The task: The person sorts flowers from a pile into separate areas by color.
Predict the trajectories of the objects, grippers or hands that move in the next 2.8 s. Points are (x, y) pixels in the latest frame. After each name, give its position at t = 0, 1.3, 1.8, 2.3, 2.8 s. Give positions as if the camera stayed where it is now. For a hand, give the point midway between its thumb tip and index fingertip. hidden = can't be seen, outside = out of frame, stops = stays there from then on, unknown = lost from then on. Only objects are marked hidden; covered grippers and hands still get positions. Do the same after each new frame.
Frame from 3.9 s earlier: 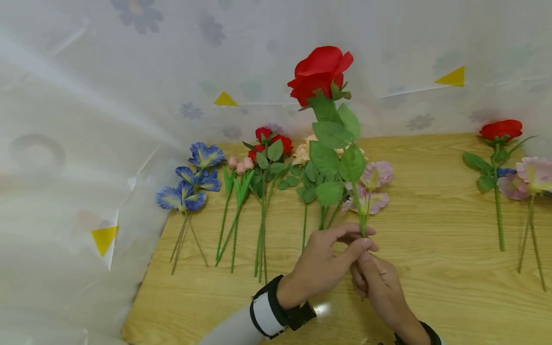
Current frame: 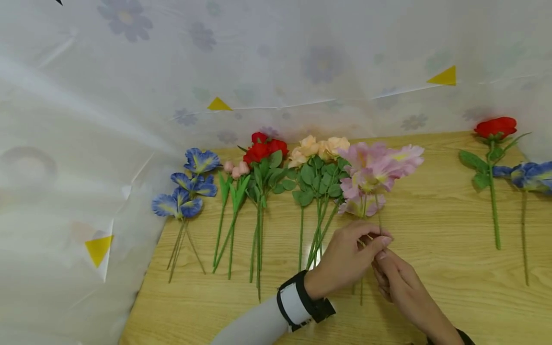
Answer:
pink iris: (379, 182) (388, 208) (392, 213) stops
blue iris: (526, 186) (526, 186) (510, 162) (501, 148) (494, 139)
left hand: (393, 239) (375, 257) (375, 259) (373, 254) (377, 238)

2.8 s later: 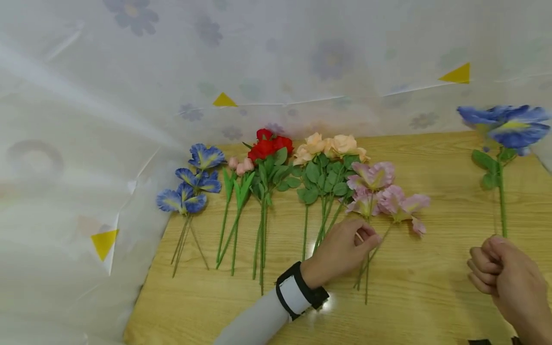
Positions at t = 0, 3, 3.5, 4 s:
blue iris: (509, 140) (184, 193) (188, 191) (201, 194)
red rose: (500, 171) hidden hidden (536, 124)
left hand: (383, 239) (199, 234) (195, 226) (206, 205)

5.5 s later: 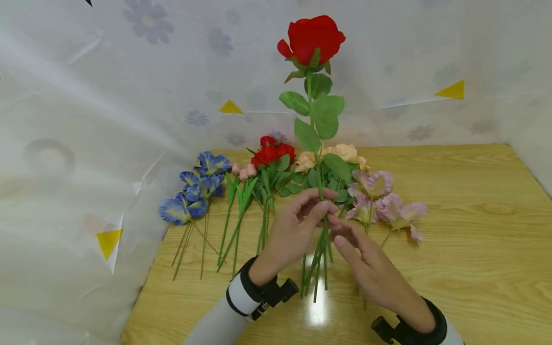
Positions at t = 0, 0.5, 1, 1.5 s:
red rose: (314, 120) (271, 154) (258, 183) hidden
left hand: (336, 203) (285, 207) (267, 222) unknown
right hand: (340, 230) (394, 215) (394, 223) unknown

